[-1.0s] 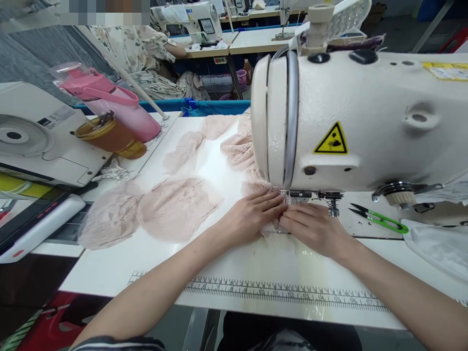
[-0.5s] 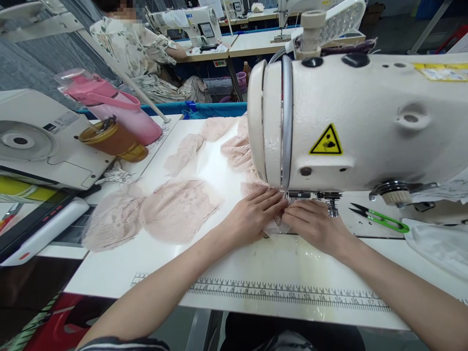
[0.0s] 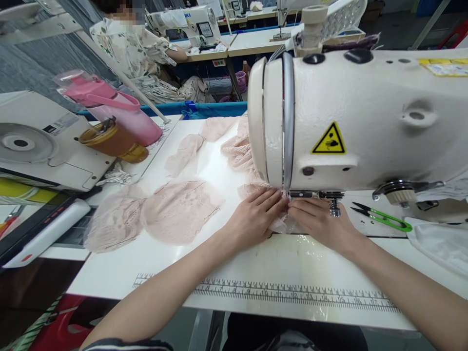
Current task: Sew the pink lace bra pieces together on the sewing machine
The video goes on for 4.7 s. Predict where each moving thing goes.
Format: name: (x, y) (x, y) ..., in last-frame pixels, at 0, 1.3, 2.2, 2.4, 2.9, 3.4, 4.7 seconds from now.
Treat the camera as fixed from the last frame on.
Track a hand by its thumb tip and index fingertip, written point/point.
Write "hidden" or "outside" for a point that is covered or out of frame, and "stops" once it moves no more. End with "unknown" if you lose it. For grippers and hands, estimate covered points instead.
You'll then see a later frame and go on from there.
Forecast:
left hand: (272, 218)/(287, 201) (273, 217)/(288, 208) (276, 218)/(284, 203) (277, 219)/(284, 203) (281, 218)/(285, 203) (284, 216)/(287, 202) (281, 224)/(269, 229)

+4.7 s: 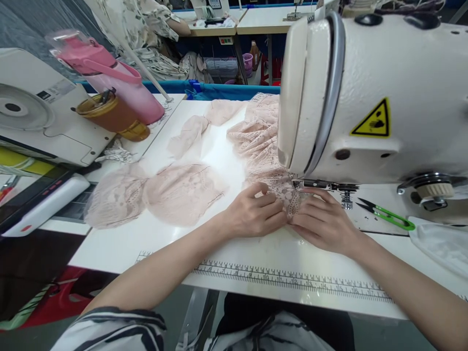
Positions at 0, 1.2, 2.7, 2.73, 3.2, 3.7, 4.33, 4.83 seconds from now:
gathered pink lace bra pieces: (263, 156) (255, 156) (253, 156) (252, 156) (253, 153) (254, 150) stops
left hand: (288, 213)/(275, 217) (284, 222)/(297, 198) (286, 214)/(297, 193) (285, 214)/(297, 193) (284, 213)/(299, 194) (287, 209)/(293, 204) (283, 199)/(283, 199) (282, 200)/(291, 192)
right hand: (294, 221)/(296, 226) (300, 221)/(291, 225) (302, 212)/(295, 218) (304, 211)/(296, 217) (313, 202)/(307, 211) unknown

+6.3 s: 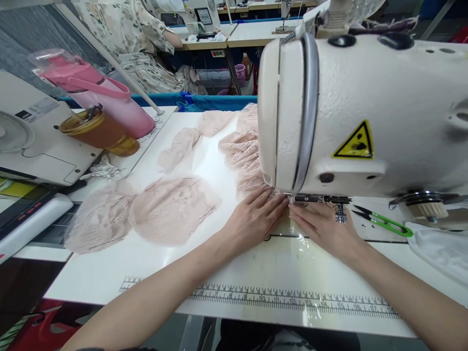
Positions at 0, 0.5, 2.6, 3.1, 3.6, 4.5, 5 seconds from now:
gathered pink lace bra pieces: (246, 159) (246, 161) (252, 174) stops
pink lace bra cup piece: (99, 216) (99, 216) (86, 222) outside (166, 247) (169, 229) (181, 227)
left hand: (282, 215)/(288, 203) (283, 215)/(286, 201) (106, 240)/(118, 231) outside (165, 199)/(167, 197) (228, 227)/(221, 219) (181, 208)/(177, 210)

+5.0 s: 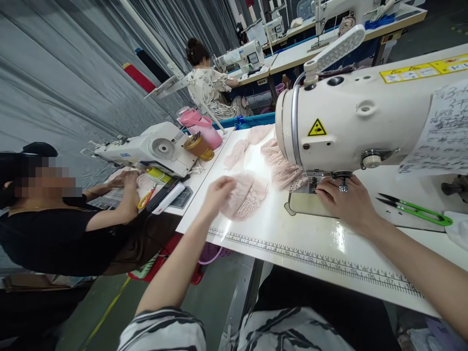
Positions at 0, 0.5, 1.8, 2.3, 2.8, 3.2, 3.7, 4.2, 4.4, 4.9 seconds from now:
pink lace bra cup piece: (238, 195) (212, 184) (295, 216) (294, 215) (293, 213) (292, 195) (294, 199) (298, 190) (294, 190) (291, 189)
left hand: (238, 183)/(236, 186) (207, 164)/(203, 167) (307, 201)/(316, 189) (307, 201)/(315, 190) (309, 200)/(314, 187) (312, 244)/(294, 237) (278, 227)/(289, 223) (298, 203)/(305, 208) (302, 202)/(305, 207) (300, 200)/(302, 206)
right hand: (323, 186)/(323, 192) (323, 187)/(321, 193) (319, 191)/(314, 185) (322, 186)/(315, 187) (326, 191)/(315, 185) (325, 202)/(319, 208) (327, 203)/(325, 211) (331, 201)/(322, 203) (328, 209)/(311, 201) (316, 206)/(308, 205)

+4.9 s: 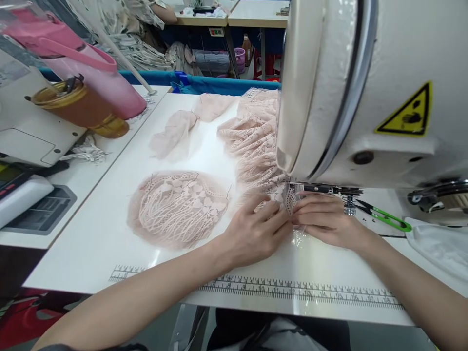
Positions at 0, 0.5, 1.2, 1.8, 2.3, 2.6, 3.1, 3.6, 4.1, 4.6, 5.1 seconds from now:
pink lace bra cup piece: (269, 200) (266, 197) (266, 196) (265, 195) (266, 192) (265, 190) (264, 188) (265, 187) (264, 185) (263, 183) (261, 180)
left hand: (284, 219)/(285, 225) (279, 226)/(285, 225) (286, 219)/(292, 217) (277, 221)/(285, 214) (273, 214)/(282, 207) (275, 210)/(281, 207) (276, 211)/(283, 202) (281, 215)/(292, 198) (285, 213)/(289, 211) (277, 206)/(284, 204) (279, 209)/(290, 198)
right hand: (301, 223)/(293, 224) (302, 225)/(290, 222) (306, 216)/(295, 216) (298, 222)/(288, 222) (295, 215)/(289, 221) (295, 213)/(288, 217) (303, 208)/(292, 209) (305, 206)/(293, 200) (305, 204)/(293, 200) (299, 209)/(292, 216) (299, 209)/(290, 216)

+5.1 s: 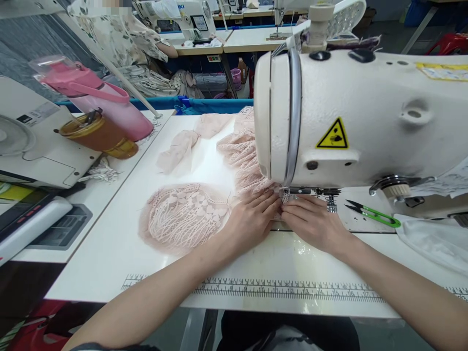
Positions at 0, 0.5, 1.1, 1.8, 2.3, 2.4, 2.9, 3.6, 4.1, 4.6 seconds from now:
left hand: (274, 213)/(284, 203) (277, 215)/(284, 201) (278, 216)/(286, 202) (282, 214)/(286, 208) (273, 210)/(280, 208) (273, 209)/(280, 209) (277, 211)/(287, 202) (263, 213)/(285, 203) (271, 213)/(284, 200) (280, 216)/(286, 200)
right hand: (293, 212)/(285, 219) (293, 212)/(288, 216) (300, 204)/(294, 208) (298, 203)/(295, 206) (294, 207)/(288, 212) (291, 209)/(286, 212) (293, 211)/(285, 217) (291, 214)/(284, 224) (290, 213)/(283, 219) (294, 210)/(288, 214)

